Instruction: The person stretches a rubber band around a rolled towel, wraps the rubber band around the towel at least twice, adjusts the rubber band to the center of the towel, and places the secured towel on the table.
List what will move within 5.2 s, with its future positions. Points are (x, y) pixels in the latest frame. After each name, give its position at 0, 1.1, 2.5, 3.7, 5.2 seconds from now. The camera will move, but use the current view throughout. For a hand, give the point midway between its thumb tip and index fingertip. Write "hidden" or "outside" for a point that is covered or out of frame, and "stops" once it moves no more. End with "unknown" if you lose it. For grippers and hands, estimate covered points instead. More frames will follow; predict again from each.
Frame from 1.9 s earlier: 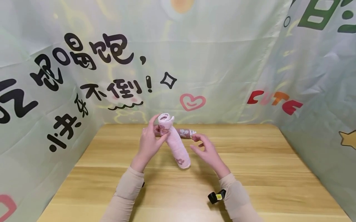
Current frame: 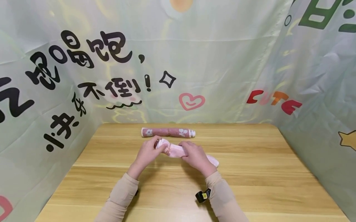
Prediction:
right hand: (183, 152) (173, 154) (177, 150) (177, 150) (180, 150)

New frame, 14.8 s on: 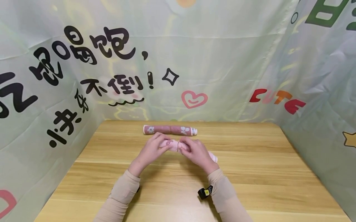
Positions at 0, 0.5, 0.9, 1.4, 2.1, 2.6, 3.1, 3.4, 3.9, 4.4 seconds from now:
light pink rolled towel: (184, 148) (183, 149) (182, 150) (180, 155) (177, 154) (178, 148) stops
thin tan rubber band: (178, 146) (177, 148) (176, 150) (177, 153) (174, 151) (174, 148) (176, 148) (178, 148) (177, 150) (176, 151)
left hand: (173, 144) (173, 146) (174, 147) (175, 146) (166, 140) (166, 139) (170, 141) (172, 145) stops
right hand: (182, 146) (179, 147) (180, 149) (182, 154) (181, 154) (177, 151) (180, 150) (182, 150) (181, 152) (179, 154)

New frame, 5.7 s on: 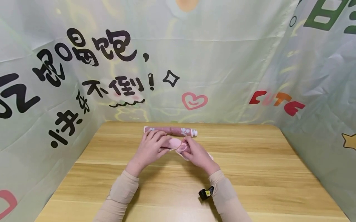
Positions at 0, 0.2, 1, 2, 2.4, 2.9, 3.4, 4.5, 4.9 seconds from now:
right hand: (184, 148) (185, 147) (181, 149) (179, 157) (180, 156) (184, 154) (184, 150) (182, 149) (181, 152)

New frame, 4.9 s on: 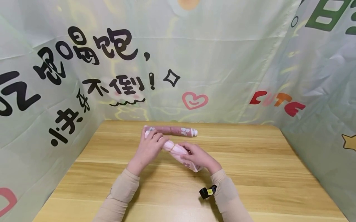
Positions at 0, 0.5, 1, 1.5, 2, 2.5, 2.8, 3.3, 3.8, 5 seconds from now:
thin tan rubber band: (172, 147) (173, 146) (172, 148) (175, 150) (178, 151) (179, 148) (178, 148) (178, 151) (180, 147) (180, 148)
left hand: (168, 143) (168, 145) (169, 146) (171, 148) (172, 148) (171, 146) (171, 144) (173, 144) (172, 142) (174, 149)

